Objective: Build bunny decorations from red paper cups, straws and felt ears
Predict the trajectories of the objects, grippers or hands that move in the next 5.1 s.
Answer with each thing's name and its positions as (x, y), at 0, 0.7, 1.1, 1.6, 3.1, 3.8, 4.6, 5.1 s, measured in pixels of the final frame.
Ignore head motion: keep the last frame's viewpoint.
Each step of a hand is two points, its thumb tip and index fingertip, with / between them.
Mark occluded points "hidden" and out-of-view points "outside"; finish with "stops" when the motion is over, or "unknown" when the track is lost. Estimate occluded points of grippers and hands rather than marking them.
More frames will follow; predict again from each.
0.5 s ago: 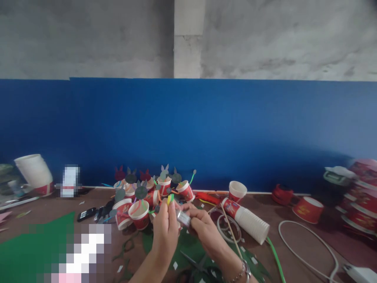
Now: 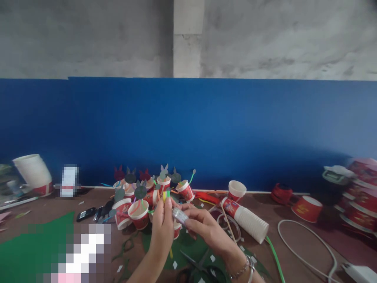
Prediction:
yellow and green straws: (166, 198) (173, 202) (171, 204) (173, 208) (168, 205) (168, 206) (165, 204) (166, 204)
left hand: (171, 198)/(176, 208) (175, 204)/(179, 202) (174, 209)/(176, 204) (174, 212)/(177, 207) (170, 207)/(176, 208) stops
right hand: (184, 220)/(178, 225) (181, 216)/(183, 228) (185, 223)/(183, 231) (184, 224)/(182, 236) (190, 230)/(180, 237) (189, 226)/(179, 232) (187, 228)/(178, 233) (187, 231)/(178, 226)

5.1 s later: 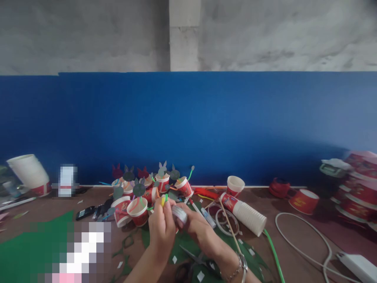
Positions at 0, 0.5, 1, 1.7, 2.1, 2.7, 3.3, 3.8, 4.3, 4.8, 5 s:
yellow and green straws: (164, 201) (168, 204) (167, 194) (174, 201) (174, 200) (175, 201) (182, 204) (185, 206) (186, 207) (186, 203) (186, 203)
clear tape roll: (180, 215) (182, 218) (184, 203) (187, 206) (187, 206) (190, 204) (194, 208) (195, 207) (196, 208) (199, 207) (199, 207)
left hand: (168, 202)/(173, 205) (170, 204)/(175, 207) (169, 197)/(174, 200) (181, 203)/(181, 208) (183, 202)/(181, 209) (185, 201)/(183, 205) (189, 204)/(187, 213) (191, 205)/(188, 218) (192, 206)/(189, 219) (185, 210)/(188, 219) (182, 212)/(187, 217)
right hand: (185, 227)/(176, 222) (187, 222)/(181, 229) (182, 210)/(183, 215) (182, 214)/(187, 216) (187, 214)/(186, 205) (191, 207)/(188, 209) (195, 206)/(190, 209) (195, 207)/(190, 211) stops

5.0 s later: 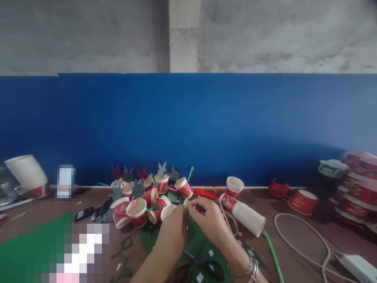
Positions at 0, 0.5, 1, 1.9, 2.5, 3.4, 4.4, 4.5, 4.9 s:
yellow and green straws: (186, 204) (188, 204) (184, 202) (178, 198) (176, 197) (177, 199) (186, 204) (186, 205) (189, 206)
clear tape roll: (199, 208) (199, 208) (189, 208) (191, 205) (189, 206) (191, 209) (198, 209) stops
left hand: (182, 213)/(186, 218) (180, 216)/(185, 216) (179, 210)/(183, 216) (178, 202)/(180, 212) (176, 203)/(179, 212) (180, 201)/(183, 212) (182, 211)/(186, 219) (182, 212)/(186, 219) (184, 214)/(188, 220)
right hand: (191, 208)/(189, 214) (189, 206)/(189, 213) (191, 213)/(187, 200) (194, 205)/(190, 197) (193, 208)/(188, 197) (195, 213)/(186, 203) (188, 208)/(191, 213) (189, 208)/(192, 214) (188, 210)/(194, 215)

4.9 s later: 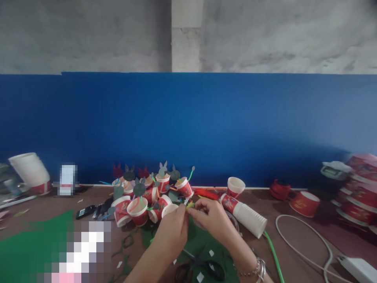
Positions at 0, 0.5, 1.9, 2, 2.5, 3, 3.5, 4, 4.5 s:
yellow and green straws: (190, 205) (191, 207) (185, 205) (185, 205) (184, 203) (183, 203) (183, 200) stops
clear tape roll: (200, 210) (201, 210) (198, 209) (198, 209) (196, 211) (194, 211) (193, 210) (193, 214) (193, 209)
left hand: (185, 214)/(188, 219) (189, 214)/(188, 224) (192, 207)/(188, 216) (191, 206)/(188, 215) (185, 200)/(185, 214) (182, 198)/(182, 213) (184, 200)/(179, 214) (180, 201)/(180, 212) (181, 199)/(180, 212)
right hand: (189, 209)/(194, 215) (190, 210)/(195, 215) (188, 210)/(190, 206) (189, 210)/(190, 207) (194, 213)/(188, 205) (193, 214)/(187, 201) (192, 215)/(188, 201) (190, 219)/(188, 198) (196, 216)/(189, 198)

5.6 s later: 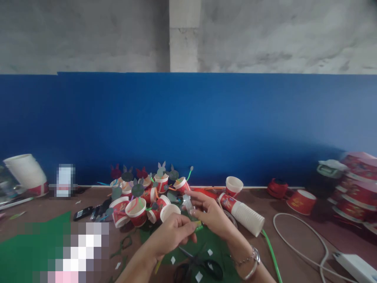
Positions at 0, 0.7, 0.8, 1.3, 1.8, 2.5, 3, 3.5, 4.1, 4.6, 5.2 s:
yellow and green straws: (197, 225) (195, 223) (194, 224) (157, 258) (181, 201) (179, 203) (184, 202) (184, 205) (183, 203) stops
clear tape roll: (188, 204) (191, 205) (191, 205) (190, 207) (188, 208) (190, 209) stops
left hand: (200, 220)/(195, 243) (198, 222)/(193, 227) (197, 221)/(191, 226) (188, 209)/(183, 221) (183, 201)/(181, 213) (183, 199)/(182, 208) (186, 202)/(186, 209) (188, 210)/(191, 209) (189, 205)/(188, 211) (191, 205)/(189, 207) (185, 201)/(184, 206)
right hand: (191, 214)/(183, 193) (194, 205)/(188, 193) (192, 206)/(188, 194) (190, 207)/(188, 195) (188, 211)/(187, 199) (194, 216)/(188, 204) (193, 213)/(189, 207) (189, 214)/(187, 208) (191, 213)/(188, 203) (193, 212)/(190, 200) (192, 215)/(187, 199)

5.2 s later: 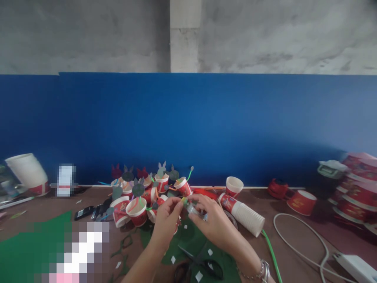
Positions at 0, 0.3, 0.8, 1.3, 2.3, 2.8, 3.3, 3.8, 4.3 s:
yellow and green straws: (184, 201) (177, 223) (176, 232) (186, 205) (179, 201) (180, 208) (179, 214) (184, 202) (148, 224)
left hand: (185, 201)/(184, 206) (188, 204)/(185, 210) (189, 204)/(184, 211) (185, 206)/(188, 206) (183, 202)/(182, 199) (187, 206)/(186, 201) (187, 205)/(185, 201) (181, 208)/(185, 199) (179, 212)/(185, 208)
right hand: (193, 214)/(187, 199) (197, 213)/(189, 199) (194, 214)/(184, 207) (191, 209)/(186, 207) (190, 213)/(191, 207) (196, 214)/(191, 203) (195, 215)/(189, 203) (191, 214)/(187, 199) (187, 216)/(188, 192)

